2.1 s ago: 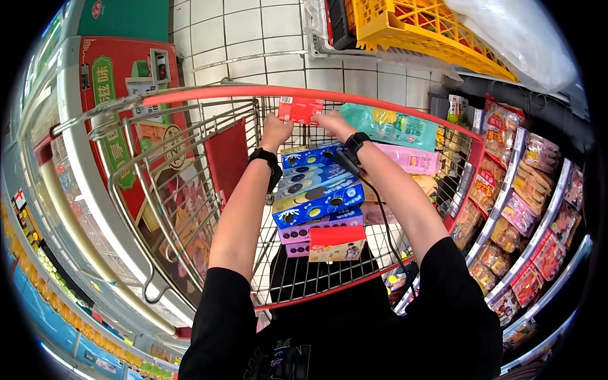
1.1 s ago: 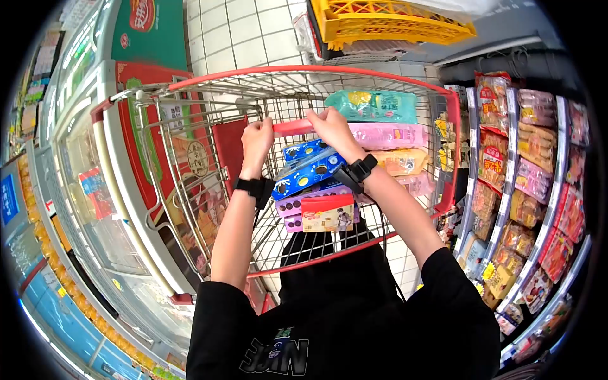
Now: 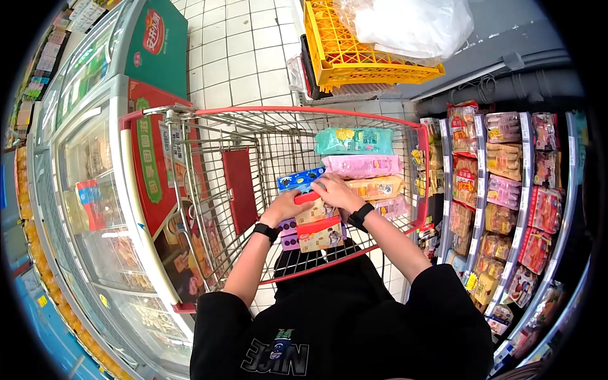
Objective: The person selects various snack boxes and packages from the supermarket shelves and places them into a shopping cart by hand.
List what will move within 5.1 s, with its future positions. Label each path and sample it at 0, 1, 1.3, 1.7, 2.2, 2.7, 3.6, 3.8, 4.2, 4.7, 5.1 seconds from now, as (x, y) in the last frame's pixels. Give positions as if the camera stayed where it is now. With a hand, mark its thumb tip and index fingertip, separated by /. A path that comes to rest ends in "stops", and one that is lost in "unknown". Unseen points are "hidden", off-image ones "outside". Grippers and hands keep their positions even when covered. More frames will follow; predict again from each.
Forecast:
left hand: (313, 203)/(299, 192) (405, 194)/(393, 182) (516, 250)/(515, 242) (545, 267)/(546, 262) (559, 261)/(559, 258) (552, 305)/(554, 304) unknown
right hand: (313, 183)/(318, 182) (473, 218)/(464, 210) (522, 267)/(518, 259) (537, 297)/(538, 290) (544, 302)/(545, 299) (532, 338)/(533, 336) unknown

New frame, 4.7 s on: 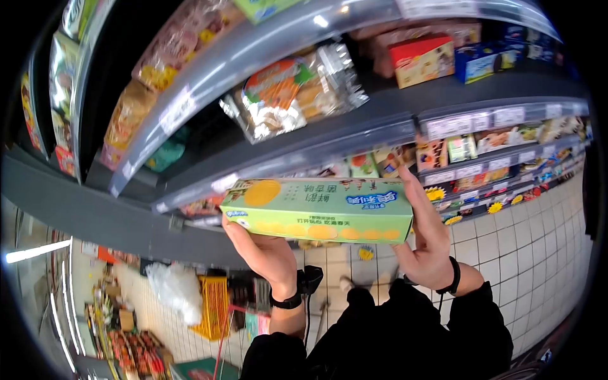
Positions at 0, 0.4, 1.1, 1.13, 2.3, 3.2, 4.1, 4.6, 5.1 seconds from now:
green and yellow Oreo box: (318, 209) (262, 316) outside outside (277, 346) stops
left hand: (229, 225)/(235, 197) (212, 329)/(208, 310) outside outside (272, 357)/(273, 358) (279, 369)/(278, 368) (279, 353)/(276, 339) (278, 96)/(219, 36) outside
right hand: (398, 229)/(401, 180) (300, 333)/(294, 298) outside/(264, 376) outside/(264, 376) (267, 339)/(267, 334) (285, 356)/(287, 350) (383, 329)/(381, 305) unknown

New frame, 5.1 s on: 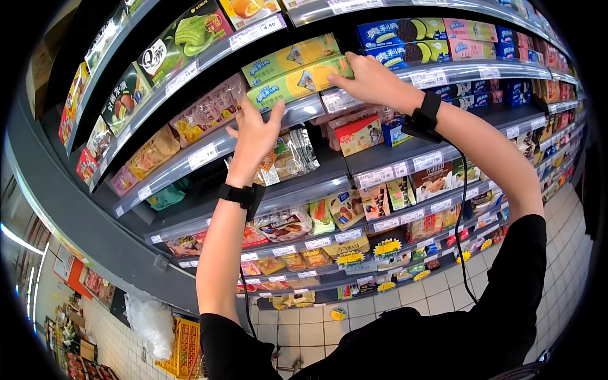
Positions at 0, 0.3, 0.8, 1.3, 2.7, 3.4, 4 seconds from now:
green and yellow Oreo box: (300, 83) (290, 76) (237, 201) (171, 345) outside outside (244, 379)
left hand: (284, 102)/(249, 92) (274, 107)/(235, 91) (176, 213)/(167, 210) (130, 363)/(127, 350) outside outside outside
right hand: (332, 75)/(347, 62) (332, 84)/(341, 61) (292, 203)/(293, 199) (176, 338)/(181, 337) (232, 375)/(235, 369) outside/(238, 374) outside

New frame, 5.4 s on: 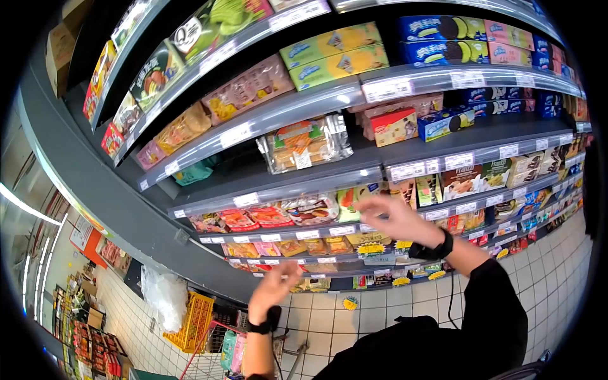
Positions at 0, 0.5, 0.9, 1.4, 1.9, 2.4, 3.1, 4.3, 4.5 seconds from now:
green and yellow Oreo box: (331, 44) (338, 42) (333, 43) (328, 53) (207, 183) (133, 334) (216, 379) (226, 360) (222, 362)
left hand: (300, 270)/(296, 263) (322, 58)/(303, 58) (316, 55)/(296, 56) (293, 62)/(276, 61) (153, 208)/(159, 206) (119, 350)/(123, 344) outside (235, 366)/(231, 368) (230, 367)/(225, 371)
right hand: (363, 218)/(356, 206) (386, 47)/(386, 31) (372, 41)/(381, 45) (380, 62)/(385, 39) (241, 163)/(255, 142) (123, 309)/(132, 308) (207, 358)/(213, 356) (230, 350)/(231, 345) (224, 348)/(226, 342)

